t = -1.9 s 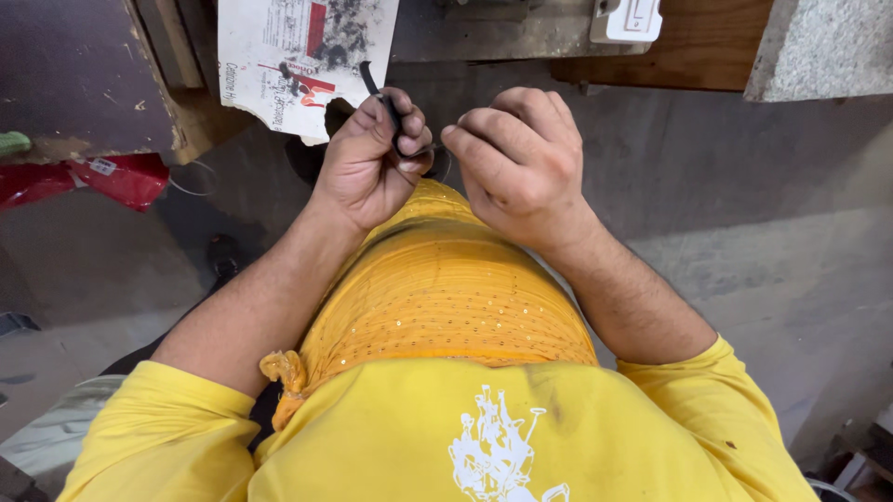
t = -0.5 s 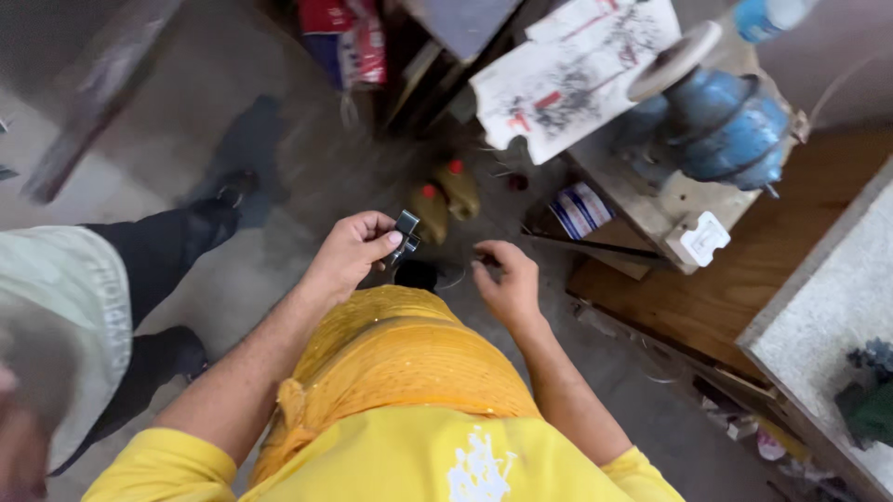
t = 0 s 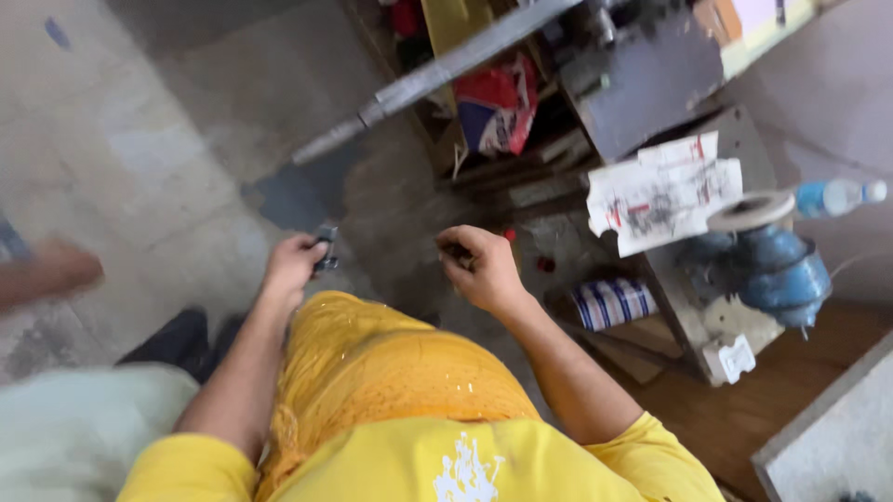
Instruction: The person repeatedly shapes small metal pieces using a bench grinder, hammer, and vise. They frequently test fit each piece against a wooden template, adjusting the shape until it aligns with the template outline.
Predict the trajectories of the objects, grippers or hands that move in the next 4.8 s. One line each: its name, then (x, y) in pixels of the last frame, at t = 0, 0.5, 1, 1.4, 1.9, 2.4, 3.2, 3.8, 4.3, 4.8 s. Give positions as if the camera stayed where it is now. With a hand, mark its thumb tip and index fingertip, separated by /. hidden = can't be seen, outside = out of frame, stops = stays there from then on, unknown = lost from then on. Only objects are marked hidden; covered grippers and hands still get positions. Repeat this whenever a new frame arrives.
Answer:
bent dark steel strip: (325, 250) (133, 14) outside outside outside outside outside outside outside outside
left hand: (324, 245)/(325, 246) (175, 54)/(184, 51) outside outside outside outside outside outside outside outside
right hand: (441, 254)/(440, 237) (255, 61)/(248, 29) outside outside outside outside outside outside outside outside

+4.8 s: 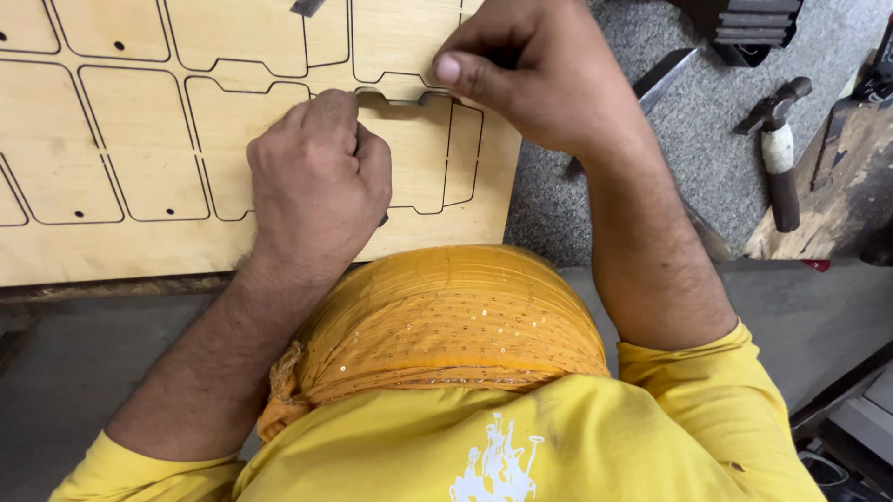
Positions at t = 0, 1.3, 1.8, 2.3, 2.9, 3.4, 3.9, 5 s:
bent dark steel strip: (360, 100) outside outside outside hidden hidden hidden hidden
bent dark steel strip with hooked end: (744, 54) (744, 54) (724, 61) (776, 93) (437, 237) (339, 169) (347, 164) (358, 135)
left hand: (351, 129)/(349, 140) outside (119, 54)/(87, 3) (256, 97)/(222, 59) (383, 206)/(376, 163) (339, 151)/(331, 129) (344, 146)/(350, 90) (367, 170)/(348, 110)
right hand: (437, 71)/(446, 58) (726, 105)/(756, 92) (704, 73)/(734, 52) (771, 110)/(806, 105) (503, 258)/(513, 230) (479, 215)/(490, 165) (428, 231)/(424, 210) (438, 140)/(447, 102)

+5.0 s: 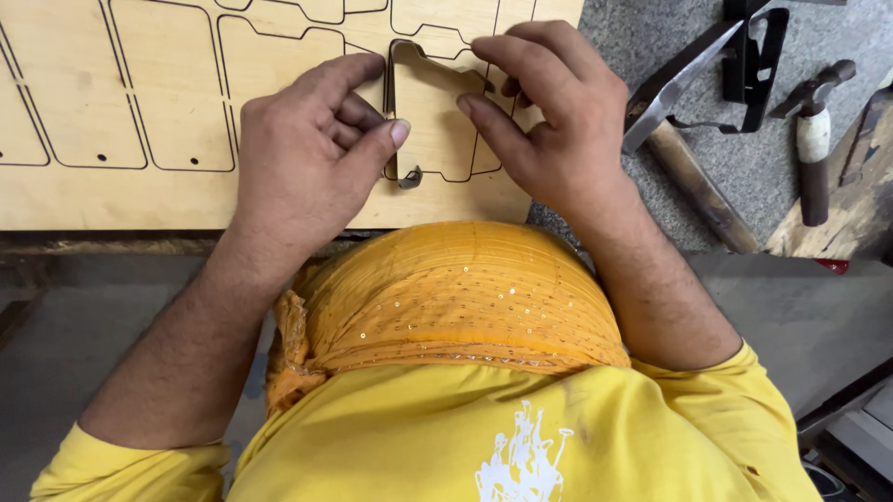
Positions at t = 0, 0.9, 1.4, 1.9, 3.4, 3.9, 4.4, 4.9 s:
bent dark steel strip with hooked end: (391, 86) (389, 92) (397, 107) (404, 97) (415, 91) (419, 91) (422, 84) (422, 81)
left hand: (398, 124)/(382, 59) (394, 123)/(377, 38) (392, 230)/(420, 55) (401, 205)/(419, 40) (381, 200)/(423, 145) (384, 194)/(421, 143) (380, 190)/(423, 138) (385, 168)/(429, 134)
right hand: (473, 96)/(487, 52) (455, 156)/(465, 123) (473, 104)/(476, 88) (485, 105)/(498, 104) (487, 106)/(500, 111) (490, 112)/(503, 118) stops

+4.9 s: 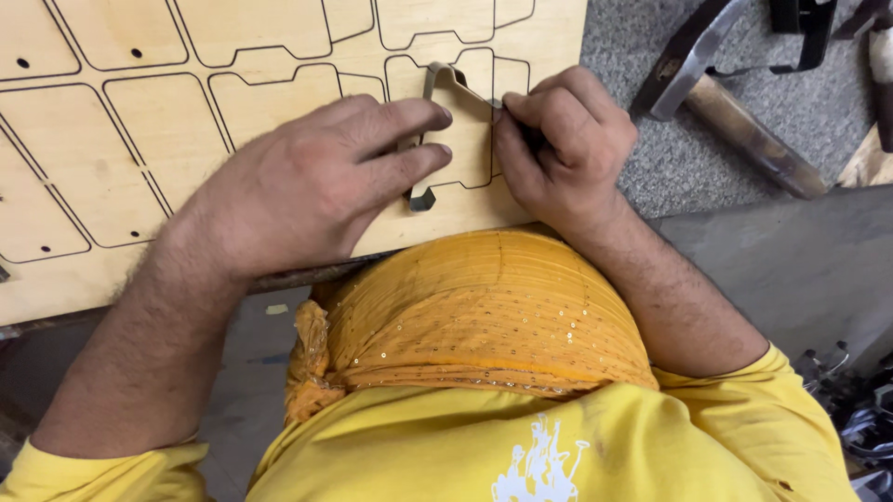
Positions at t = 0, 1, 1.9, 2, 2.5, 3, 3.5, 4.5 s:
bent dark steel strip with hooked end: (427, 95) (583, 199) outside outside (889, 351) (880, 336) (876, 335) (887, 337)
small hammer with white-taped handle: (882, 61) (882, 61) outside (883, 286) (812, 399) (866, 385) (875, 398) (878, 383)
left hand: (404, 193)/(444, 153) (562, 256)/(591, 250) outside outside (889, 355)/(880, 345) (870, 341)/(871, 335) (864, 341)/(867, 335) (880, 344)/(884, 336)
right hand: (505, 108)/(520, 109) (841, 155)/(881, 140) outside/(870, 262) (858, 307)/(840, 300) (802, 390)/(797, 391) (856, 390)/(867, 393) (863, 394)/(879, 399) (854, 388)/(874, 395)

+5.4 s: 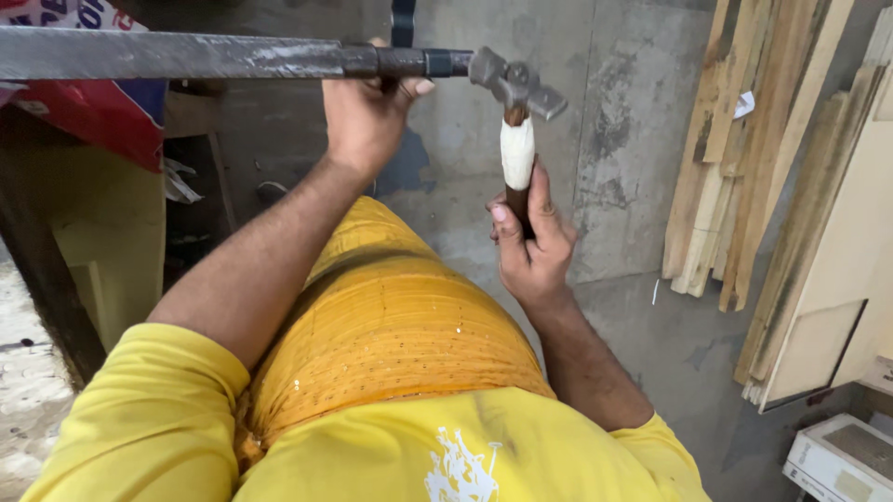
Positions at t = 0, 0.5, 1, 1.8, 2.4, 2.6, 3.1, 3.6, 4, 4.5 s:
bent dark steel strip with hooked end: (421, 60) (422, 61) (449, 82) (247, 386) outside outside outside outside outside outside
small hammer with white-taped handle: (518, 155) (501, 141) (547, 133) (316, 212) outside outside outside stops
left hand: (433, 73)/(412, 69) (433, 92)/(413, 99) (458, 111)/(436, 108) (233, 405)/(232, 394) outside outside outside outside outside outside
right hand: (498, 203)/(534, 154) (495, 195)/(523, 149) (522, 192)/(558, 143) (301, 326)/(273, 279) outside outside outside outside outside outside

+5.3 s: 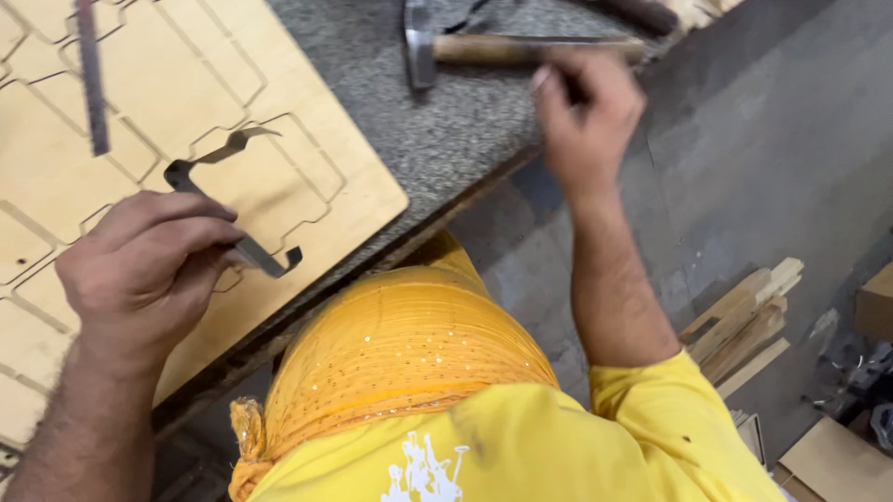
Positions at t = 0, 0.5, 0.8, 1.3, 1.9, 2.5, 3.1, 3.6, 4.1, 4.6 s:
bent dark steel strip with hooked end: (207, 202) (549, 172) (744, 89) outside outside outside (889, 22) (854, 51) (734, 99) (226, 310)
small hammer with white-taped handle: (635, 11) outside outside (891, 120) outside outside outside outside (755, 4) outside
left hand: (249, 233)/(237, 223) (547, 207)/(543, 179) (742, 104)/(737, 85) outside outside/(892, 11) (888, 36)/outside (887, 33)/(886, 14) (835, 78)/(844, 55) (724, 110)/(730, 77) (229, 324)/(208, 319)
right hand: (547, 81)/(551, 72) outside outside/(873, 61) outside/(864, 133) outside outside (890, 101)/outside outside (774, 43)/outside (611, 50)/(606, 14)

